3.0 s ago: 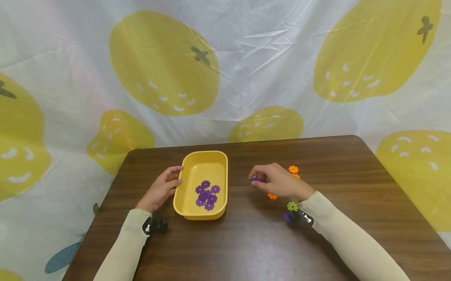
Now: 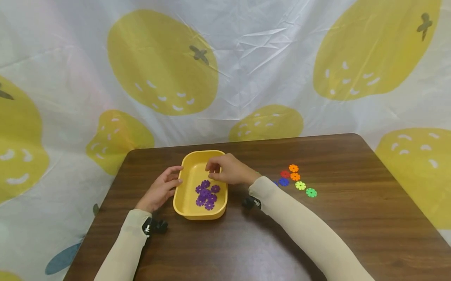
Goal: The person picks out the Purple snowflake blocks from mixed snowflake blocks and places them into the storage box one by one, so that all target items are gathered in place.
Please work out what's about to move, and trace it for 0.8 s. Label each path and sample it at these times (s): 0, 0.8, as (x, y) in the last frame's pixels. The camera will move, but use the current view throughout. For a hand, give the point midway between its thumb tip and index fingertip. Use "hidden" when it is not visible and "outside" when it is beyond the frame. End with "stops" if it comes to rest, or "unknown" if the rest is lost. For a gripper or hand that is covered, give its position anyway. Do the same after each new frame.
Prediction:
right hand: (212, 172) (228, 171)

